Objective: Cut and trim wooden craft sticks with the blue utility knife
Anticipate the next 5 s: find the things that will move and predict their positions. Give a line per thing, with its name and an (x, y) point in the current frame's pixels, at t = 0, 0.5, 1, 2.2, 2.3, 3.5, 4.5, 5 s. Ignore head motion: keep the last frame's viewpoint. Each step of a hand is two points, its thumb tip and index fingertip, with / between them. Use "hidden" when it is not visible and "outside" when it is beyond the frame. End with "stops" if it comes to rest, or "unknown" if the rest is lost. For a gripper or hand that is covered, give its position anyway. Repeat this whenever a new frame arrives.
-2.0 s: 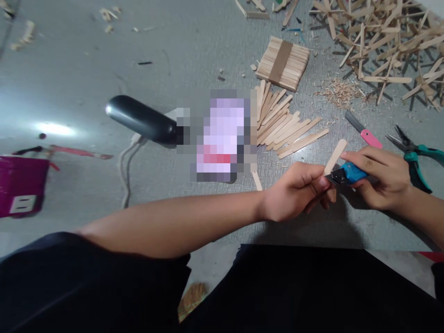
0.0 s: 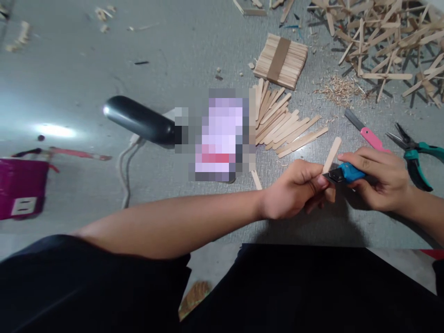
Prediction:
blue utility knife: (349, 172) (365, 153) (352, 167) (365, 157) (365, 154) (352, 168) (353, 165) (369, 161)
wooden craft stick: (330, 162) (328, 153) (327, 155) (323, 149) (322, 148) (329, 155) (330, 153) (319, 114)
left hand: (349, 179)/(329, 203) (343, 169)/(328, 192) (341, 169)/(328, 193) (338, 164)/(326, 189) (337, 163)/(325, 189) (340, 169)/(330, 192) (339, 166)/(329, 188) (321, 124)/(317, 144)
right hand: (347, 182)/(335, 161) (352, 166)/(352, 143) (346, 181)/(338, 157) (348, 166)/(351, 144) (350, 164)/(353, 141) (349, 180)/(337, 160) (344, 177)/(345, 162) (362, 176)/(355, 155)

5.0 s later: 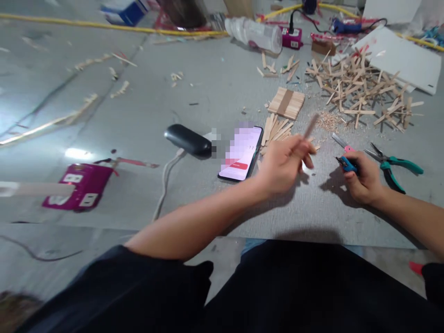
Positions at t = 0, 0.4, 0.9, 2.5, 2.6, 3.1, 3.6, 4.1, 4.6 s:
blue utility knife: (348, 166) (341, 168) (336, 173) (356, 145) (356, 140) (366, 169) (352, 173) (352, 180) (348, 191)
wooden craft stick: (307, 132) hidden hidden hidden (314, 193) (314, 192) (309, 181) stops
right hand: (342, 176)/(339, 163) (334, 179)/(334, 168) (331, 185)/(329, 173) (355, 145)/(352, 132) (359, 142)/(354, 128) (339, 175)/(350, 157) (339, 180)/(331, 162) (330, 181)/(324, 170) (324, 189)/(317, 176)

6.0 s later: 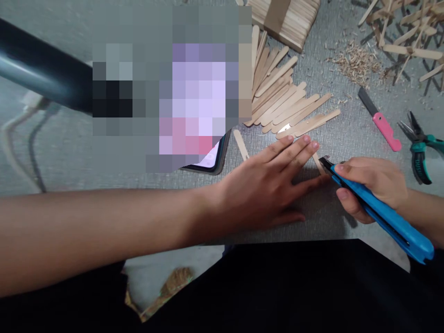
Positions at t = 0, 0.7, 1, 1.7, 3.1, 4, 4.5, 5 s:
blue utility knife: (378, 209) (375, 213) (389, 203) (372, 207) (369, 194) (395, 195) hidden hidden
wooden craft stick: (319, 165) (314, 153) (321, 164) (315, 168) (319, 158) (311, 181) (311, 195) (302, 179)
left hand: (301, 216)/(328, 173) (304, 196)/(324, 175) (311, 193)/(329, 183) (296, 235)/(324, 176) (304, 221)/(324, 170) (298, 176)/(297, 178) (293, 193)/(303, 195) (296, 184)/(284, 186)
right hand: (340, 187)/(330, 179) (338, 189)/(328, 188) (348, 184)/(344, 178) (336, 193)/(330, 189) (345, 181)/(341, 174) (361, 181)/(363, 176) unknown

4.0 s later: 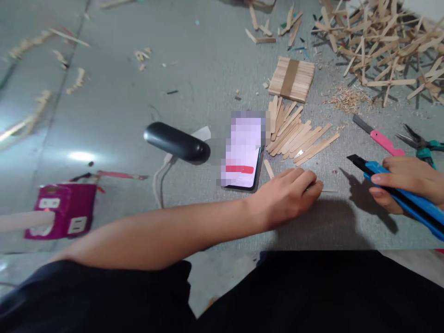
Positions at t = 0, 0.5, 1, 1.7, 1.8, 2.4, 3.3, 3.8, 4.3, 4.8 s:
blue utility knife: (401, 196) hidden hidden (359, 217) (360, 217) (361, 222) (372, 216) (383, 186) (367, 217) (367, 217)
wooden craft stick: (325, 191) (324, 203) (317, 190) (315, 179) stops
left hand: (312, 188)/(313, 191) (309, 202)/(317, 203) (311, 195)/(302, 198) (313, 187)/(291, 202) stops

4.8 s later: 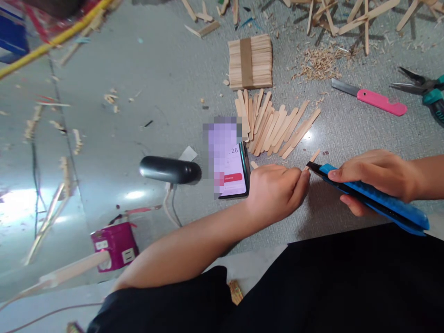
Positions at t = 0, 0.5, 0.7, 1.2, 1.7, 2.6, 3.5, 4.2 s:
blue utility knife: (368, 194) (366, 198) (366, 197) (357, 196) (362, 194) (359, 197) hidden (378, 159)
right hand: (344, 196)/(330, 188) (342, 192)/(327, 192) (341, 191)/(326, 191) (337, 192)/(334, 194) (350, 188)/(333, 192) (348, 192)/(331, 198) unknown

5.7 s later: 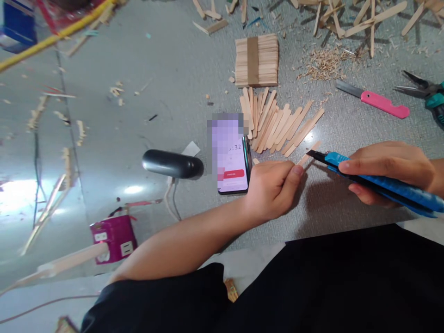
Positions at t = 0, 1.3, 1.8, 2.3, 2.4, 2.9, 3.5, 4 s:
blue utility knife: (378, 182) (378, 162) (378, 169) (384, 186) (385, 186) (385, 186) (380, 187) (380, 188)
wooden craft stick: (305, 160) (317, 178) (313, 175) (314, 174) (316, 175) (320, 169) stops
left hand: (300, 168)/(293, 191) (307, 173)/(317, 164) (324, 203)/(325, 204) (333, 225)/(326, 200) (335, 237)/(332, 189) (332, 240)/(335, 179) (330, 235)/(335, 176) (332, 235)/(335, 175)
right hand: (350, 182)/(335, 176) (355, 173)/(340, 147) (358, 177)/(339, 157) (360, 188)/(343, 181) (360, 189)/(342, 184) (356, 185)/(338, 181) stops

